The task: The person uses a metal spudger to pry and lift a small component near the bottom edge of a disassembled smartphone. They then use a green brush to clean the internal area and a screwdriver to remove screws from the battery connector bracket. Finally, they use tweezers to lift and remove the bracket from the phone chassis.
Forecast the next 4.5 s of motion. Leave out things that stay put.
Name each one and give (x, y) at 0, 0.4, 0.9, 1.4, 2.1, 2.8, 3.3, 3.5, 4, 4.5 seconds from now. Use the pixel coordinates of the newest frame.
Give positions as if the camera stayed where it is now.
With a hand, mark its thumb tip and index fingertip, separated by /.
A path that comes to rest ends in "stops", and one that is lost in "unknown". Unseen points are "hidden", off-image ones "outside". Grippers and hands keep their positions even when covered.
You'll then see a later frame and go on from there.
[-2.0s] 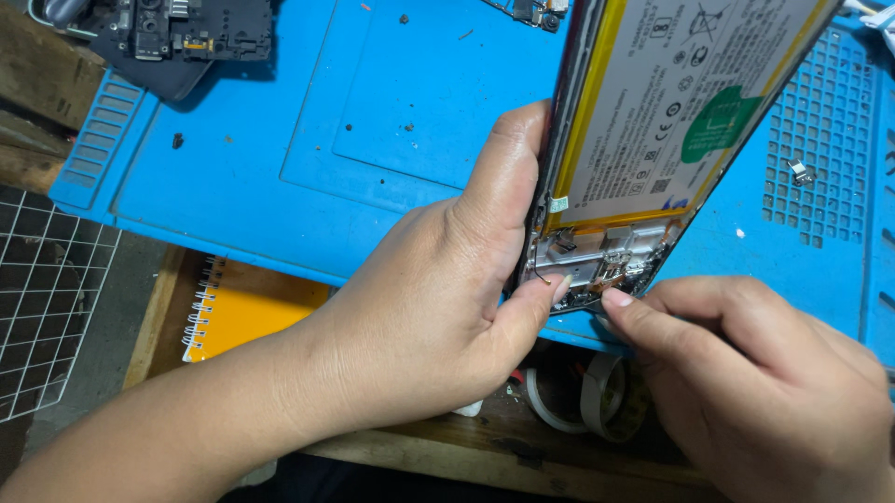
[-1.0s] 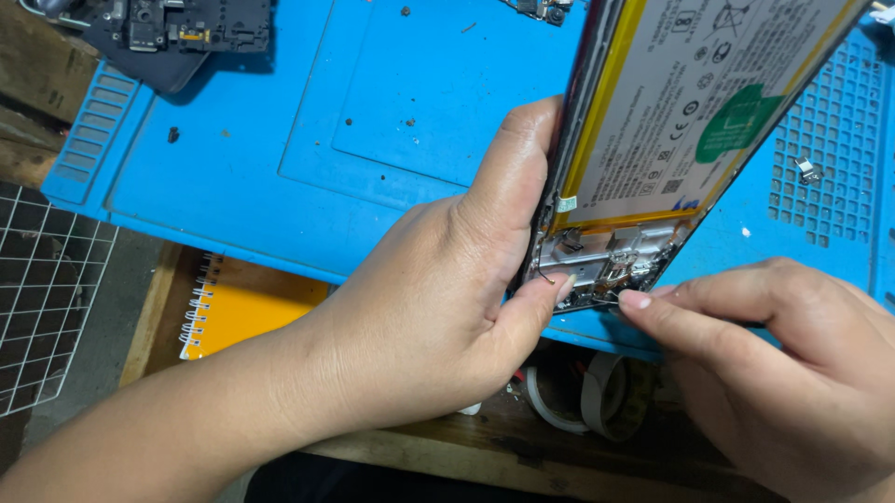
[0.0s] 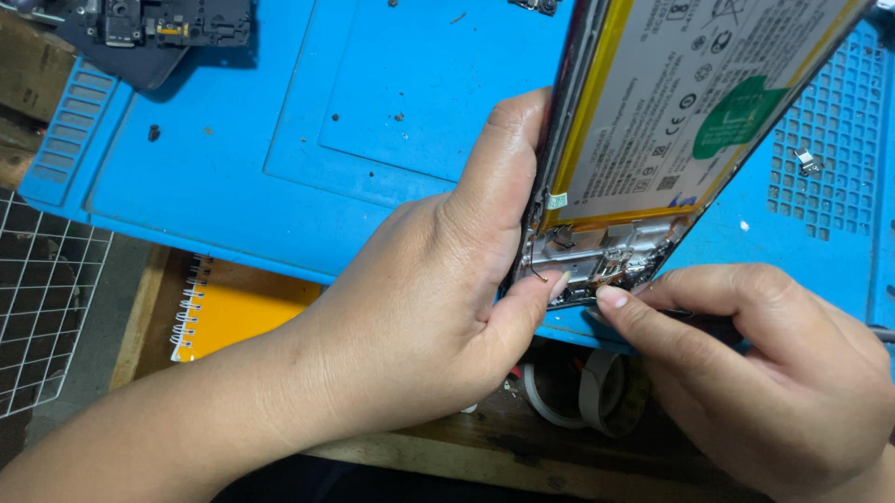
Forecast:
opened smartphone with yellow-edged battery: (666, 119) (660, 121) (663, 122) (661, 123) (665, 120) (655, 122) (657, 125) (656, 126) (650, 105) (589, 76)
slim metal craft knife: (720, 328) (726, 320) hidden hidden hidden (774, 297) (789, 302) (792, 307) hidden hidden
left hand: (547, 286)/(554, 95) (547, 284)/(549, 89) (549, 285)/(553, 82) (555, 281)/(557, 78) (557, 284)/(551, 73) (535, 287)/(534, 92) (552, 278)/(556, 75) (556, 276)/(555, 72) (547, 273)/(547, 75) (519, 275)/(490, 79)
right hand: (640, 322)/(611, 297) (637, 333)/(614, 302) (634, 318)/(609, 298) (650, 334)/(617, 308) (624, 324)/(608, 308) (601, 348)/(600, 316) (582, 352)/(582, 319) (581, 359)/(572, 324) (687, 322)/(680, 309) (648, 343)/(650, 327)

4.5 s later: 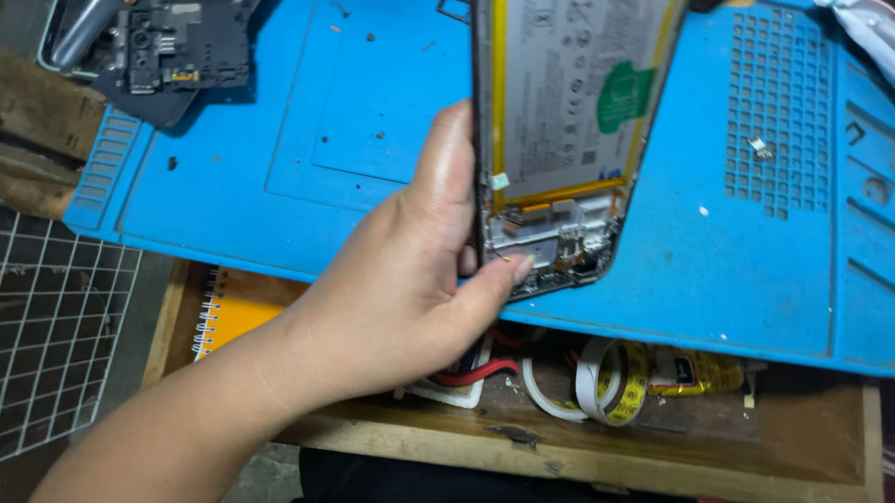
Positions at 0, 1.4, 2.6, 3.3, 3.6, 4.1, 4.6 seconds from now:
opened smartphone with yellow-edged battery: (566, 112) (613, 133) (617, 143) (627, 141) (618, 142) (621, 143) (610, 144)
slim metal craft knife: hidden (875, 292) hidden (869, 334) hidden hidden hidden
left hand: (515, 268)/(491, 113) (546, 277)/(546, 126) (543, 283)/(542, 126) (548, 284)/(543, 122) (545, 286)/(543, 127) (562, 282)/(569, 135) (561, 286)/(567, 136)
right hand: (636, 358)/(636, 342) (685, 262)/(673, 246) (654, 272)/(670, 252) (642, 408)/(627, 367) (655, 429)/(652, 365) (731, 331)/(725, 266) (758, 368)/(705, 322)

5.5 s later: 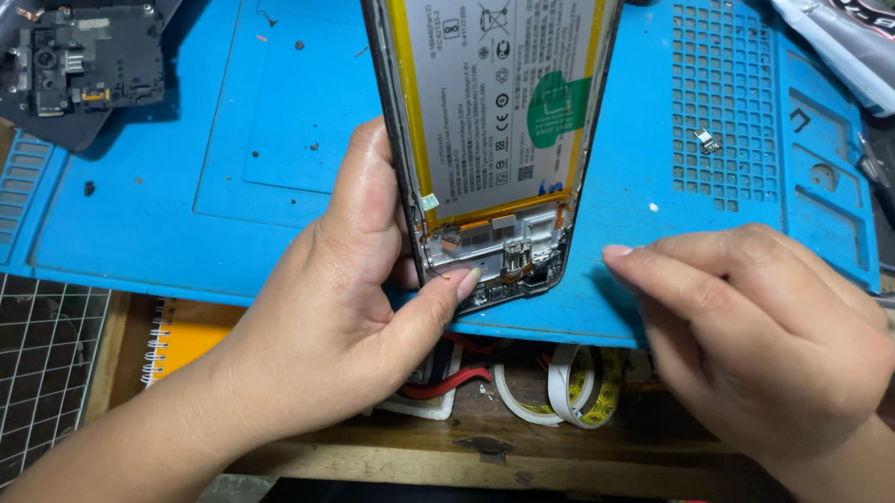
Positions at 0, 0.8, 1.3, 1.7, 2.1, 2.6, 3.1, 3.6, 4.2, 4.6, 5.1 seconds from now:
opened smartphone with yellow-edged battery: (492, 115) (429, 178) (417, 188) (414, 172) (407, 171) (407, 177) (413, 175) (404, 179) (396, 198) (398, 191) (409, 167)
slim metal craft knife: hidden (819, 295) (749, 240) (761, 239) (766, 243) (766, 245) (759, 248) (751, 258) (754, 261) (754, 259) (777, 253)
left hand: (467, 280)/(412, 93) (532, 378)/(515, 115) (390, 330)/(510, 162) (448, 381)/(514, 161) (451, 364)/(503, 168) (470, 366)/(501, 176) (481, 345)/(503, 175) (487, 342)/(502, 172) (485, 364)/(493, 178) (480, 362)/(497, 175) (466, 328)/(500, 165)
right hand: (644, 267)/(620, 245) (619, 304)/(573, 266) (589, 264)/(568, 251) (568, 262)/(558, 242) (574, 273)/(559, 244) (573, 272)/(557, 242) (578, 276)/(557, 246) (575, 282)/(553, 254) (580, 282)/(551, 252) (565, 285)/(548, 259) (594, 280)/(574, 243)

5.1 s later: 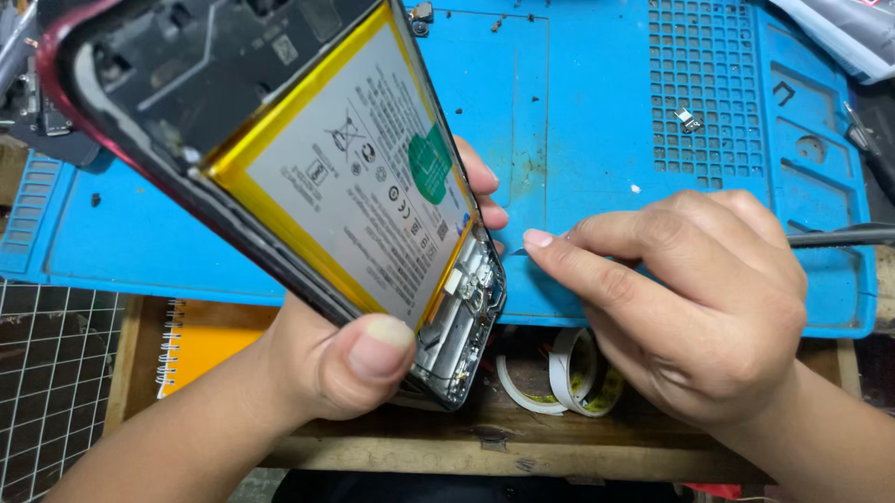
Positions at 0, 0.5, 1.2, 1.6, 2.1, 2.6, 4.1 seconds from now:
opened smartphone with yellow-edged battery: (350, 175) (351, 166) (335, 163) (350, 178) (342, 202) (336, 223) (335, 248)
slim metal craft knife: (741, 243) (733, 250) (734, 263) (743, 274) (742, 275) (783, 266) (749, 241)
left hand: (389, 340)/(460, 162) (391, 332)/(464, 164) (401, 330)/(464, 162) (411, 345)/(466, 166) (417, 373)/(466, 178) (405, 353)/(468, 166) (432, 451)/(405, 118)
right hand: (564, 273)/(538, 238) (558, 277)/(527, 238) (565, 283)/(522, 240) (570, 284)/(529, 246) (570, 286)/(526, 243) (606, 289)/(565, 233) outside

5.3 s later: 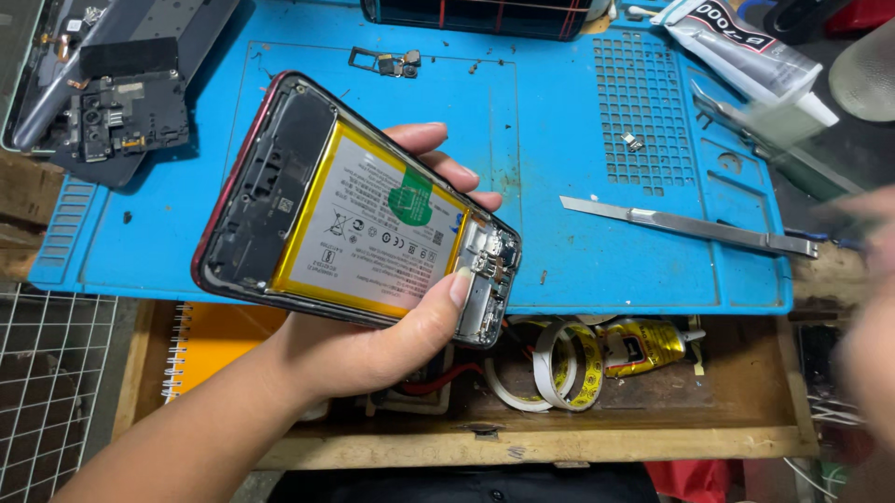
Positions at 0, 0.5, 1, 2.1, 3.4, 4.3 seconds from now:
opened smartphone with yellow-edged battery: (364, 217) (354, 221) (363, 219) (357, 220) (348, 257) (370, 253)
green toothbrush: (818, 182) (627, 271) (637, 264) (611, 310) (590, 387) (563, 482)
left hand: (462, 288)/(434, 141) (453, 286)/(423, 142) (464, 288)/(434, 154) (464, 293)/(424, 157) (462, 306)/(428, 162) (489, 340)/(436, 167)
right hand: (779, 246)/(793, 187) (666, 316)/(622, 259) (674, 323)/(623, 255) (672, 381)/(618, 323) (642, 422)/(628, 396) (611, 452)/(630, 431)

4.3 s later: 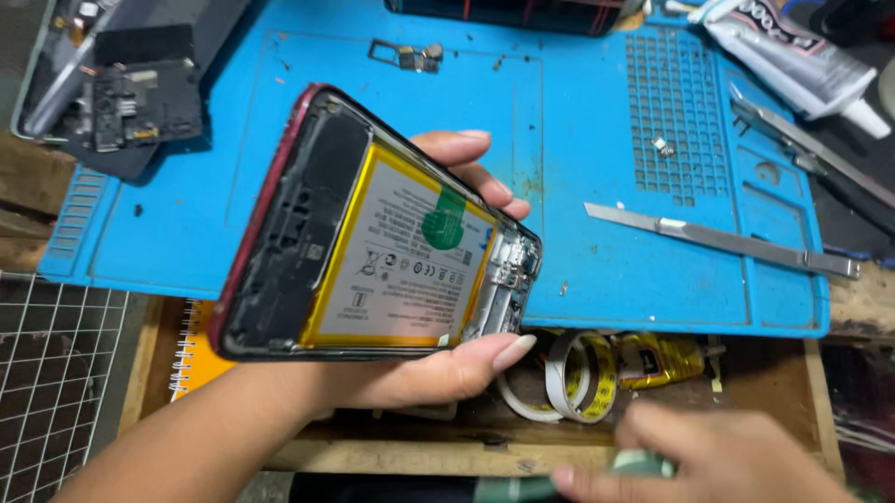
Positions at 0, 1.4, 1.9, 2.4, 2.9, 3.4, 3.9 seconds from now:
opened smartphone with yellow-edged battery: (392, 249) (403, 244) (398, 236) (432, 291) (488, 302) (385, 293) (422, 257)
green toothbrush: (573, 483) (672, 336) (744, 257) (648, 251) (762, 169) (829, 174) (809, 197)
left hand: (514, 347)/(467, 157) (410, 470)/(477, 181) (352, 466)/(509, 129) (320, 498)/(525, 159) (477, 331)/(575, 244) (426, 287)/(460, 174) (483, 256)/(520, 180)
right hand: (626, 457)/(646, 437) (697, 379)/(679, 352) (770, 313)/(759, 264) (681, 300)/(664, 241) (828, 206)/(820, 168) (856, 195)/(848, 175) (816, 206)/(824, 181)

